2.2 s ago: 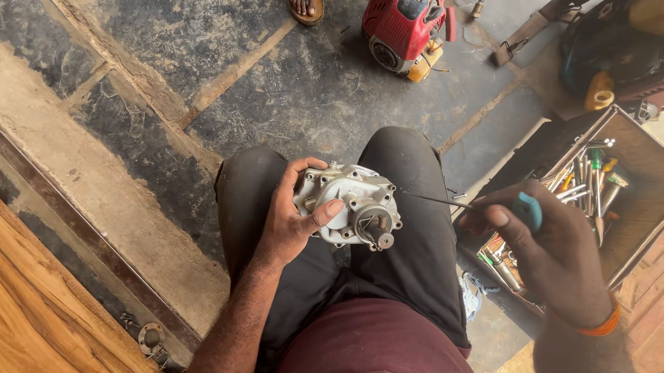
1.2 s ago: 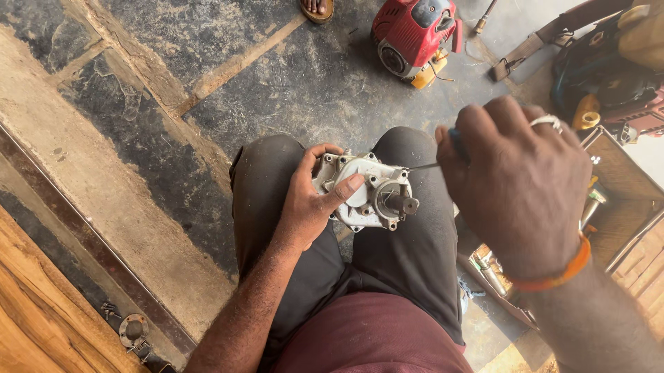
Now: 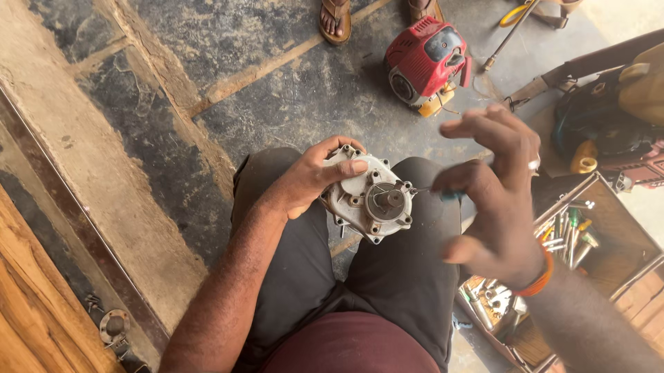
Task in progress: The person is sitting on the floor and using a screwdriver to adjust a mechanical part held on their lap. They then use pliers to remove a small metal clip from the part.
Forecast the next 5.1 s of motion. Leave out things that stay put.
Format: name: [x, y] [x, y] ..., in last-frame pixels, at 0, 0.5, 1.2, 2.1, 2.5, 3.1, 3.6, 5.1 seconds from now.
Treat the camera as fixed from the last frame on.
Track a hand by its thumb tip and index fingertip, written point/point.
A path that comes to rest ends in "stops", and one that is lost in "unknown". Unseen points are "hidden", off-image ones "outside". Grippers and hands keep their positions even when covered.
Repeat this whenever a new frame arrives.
silver metal gearbox with shaft: [368, 194] [371, 194] [382, 189] [377, 189] stops
T-handle driver with teal grip: [440, 192] [438, 184] [468, 151] [453, 153] [450, 153] [459, 142] [449, 141] [456, 132]
left hand: [360, 167]/[363, 153] [361, 166]/[365, 153] [375, 153]/[374, 150] [366, 154]/[364, 147] [368, 153]/[365, 145] [367, 153]/[363, 148] [367, 151]/[365, 149] [321, 112]/[359, 140]
right hand: [440, 237]/[430, 182] [457, 196]/[423, 151] [446, 170]/[452, 159] [434, 167]/[430, 145] [431, 170]/[432, 136] [434, 154]/[437, 144] [428, 163]/[425, 143] [424, 164]/[432, 132]

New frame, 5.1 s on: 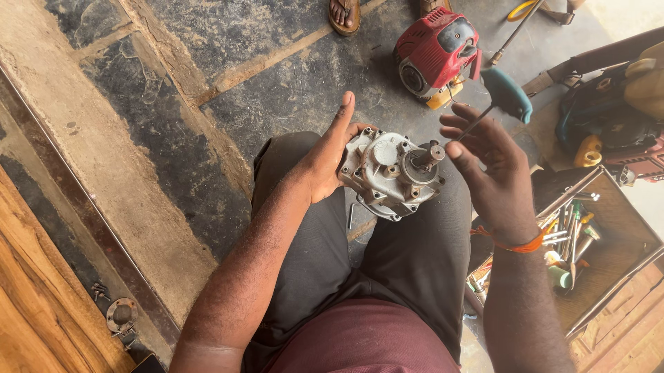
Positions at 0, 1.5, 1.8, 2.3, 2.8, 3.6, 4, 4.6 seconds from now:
silver metal gearbox with shaft: [391, 174] [395, 173] [395, 172] [394, 173] [384, 175] [382, 174] [359, 176] [359, 176]
T-handle driver with teal grip: [480, 118] [500, 132] [498, 127] [487, 123] [463, 143] [488, 133] [477, 186] [450, 236]
left hand: [341, 98]/[374, 129] [352, 100]/[384, 134] [351, 100]/[382, 132] [352, 103]/[379, 132] [346, 107]/[375, 136] [355, 112]/[357, 126] [340, 129]/[350, 135] [335, 129]/[348, 137]
right hand: [447, 150]/[455, 118] [459, 143]/[459, 129] [454, 143]/[455, 131] [463, 145]/[454, 129] [434, 174]/[439, 154] [463, 144]/[463, 138] [456, 185]/[464, 190] [444, 231]/[445, 239]

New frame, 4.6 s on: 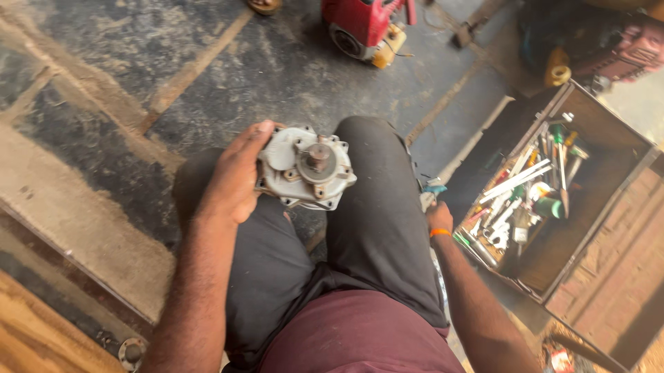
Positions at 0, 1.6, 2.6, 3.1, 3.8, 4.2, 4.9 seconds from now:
silver metal gearbox with shaft: [304, 169] [365, 145] [340, 175] [337, 184] [334, 195] [326, 196] [333, 195]
left hand: [260, 128]/[281, 131] [350, 145]/[326, 109] [359, 187]/[337, 168] unknown
right hand: [426, 191]/[430, 199] [374, 159]/[371, 106] [371, 188]/[360, 144] unknown

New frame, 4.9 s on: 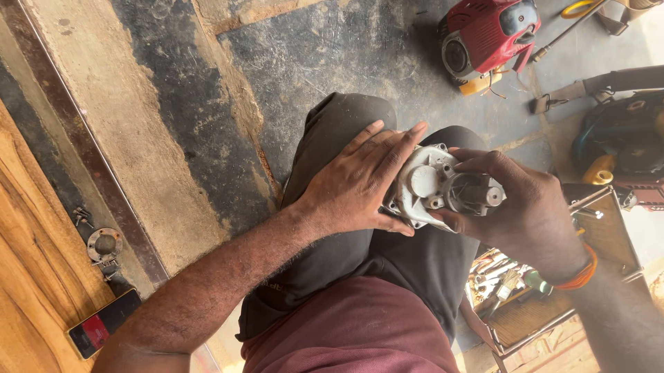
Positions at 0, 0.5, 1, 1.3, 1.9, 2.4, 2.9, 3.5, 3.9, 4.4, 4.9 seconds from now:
silver metal gearbox with shaft: [434, 189] [433, 186] [436, 184] [435, 180] [442, 159] [441, 151] [447, 146] [449, 145] [449, 142] [439, 154] [429, 168]
left hand: [409, 242]/[417, 132] [409, 240]/[413, 129] [409, 236]/[410, 122] [414, 233]/[414, 115] [423, 193]/[419, 77] [430, 178]/[413, 76] [438, 170]/[416, 76] [443, 165]/[418, 75] [448, 158]/[418, 76] [424, 183]/[414, 80] [409, 213]/[413, 99]
right hand: [437, 216]/[462, 168] [439, 212]/[466, 166] [443, 214]/[463, 161] [448, 202]/[468, 148] [463, 144]/[481, 115] [463, 125]/[473, 101] [475, 117]/[467, 84] [475, 110]/[469, 91] [479, 101]/[461, 80] [461, 134]/[473, 108] [442, 176]/[467, 131]

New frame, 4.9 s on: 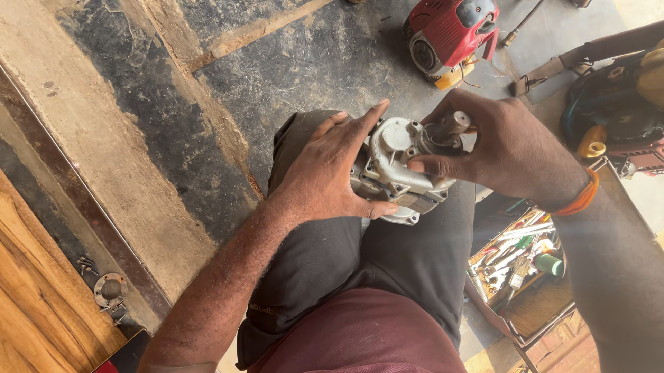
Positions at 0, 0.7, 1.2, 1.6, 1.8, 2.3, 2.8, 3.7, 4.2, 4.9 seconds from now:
silver metal gearbox with shaft: [405, 168] [403, 170] [404, 168] [402, 170] [402, 171] [418, 157] [424, 141] [405, 148] [392, 167] [397, 168]
left hand: [394, 215]/[378, 104] [393, 220]/[376, 107] [394, 218]/[375, 104] [391, 217]/[375, 105] [390, 217]/[375, 107] [407, 191]/[379, 90] [420, 150]/[379, 80] [398, 167]/[368, 85] [378, 202]/[362, 99] [382, 203]/[367, 99]
right hand: [417, 174]/[435, 126] [418, 174]/[439, 125] [416, 169]/[437, 119] [413, 174]/[434, 126] [415, 178]/[436, 131] [433, 135]/[440, 103] [450, 87]/[438, 88] [481, 87]/[435, 97] [489, 118]/[426, 111] [497, 117]/[428, 112]

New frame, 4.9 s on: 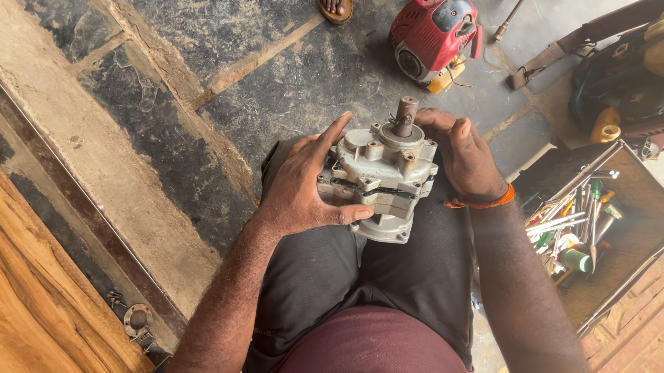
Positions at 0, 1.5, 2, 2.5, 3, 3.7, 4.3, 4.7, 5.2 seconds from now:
silver metal gearbox with shaft: [380, 180] [393, 172] [385, 182] [379, 193] [381, 186] [389, 157] [375, 193] [381, 189] [382, 188]
left hand: [368, 215]/[343, 117] [383, 212]/[347, 107] [377, 230]/[340, 124] [369, 243]/[339, 143] [375, 235]/[336, 132] [387, 173]/[333, 104] [370, 237]/[326, 141] [377, 237]/[333, 145] [379, 236]/[334, 142]
right hand: [468, 120]/[407, 121] [410, 165]/[408, 117] [398, 206]/[396, 134] [392, 236]/[392, 155] [402, 221]/[398, 143] [427, 116]/[403, 104] [394, 225]/[395, 154] [398, 237]/[392, 154] [403, 233]/[396, 152]

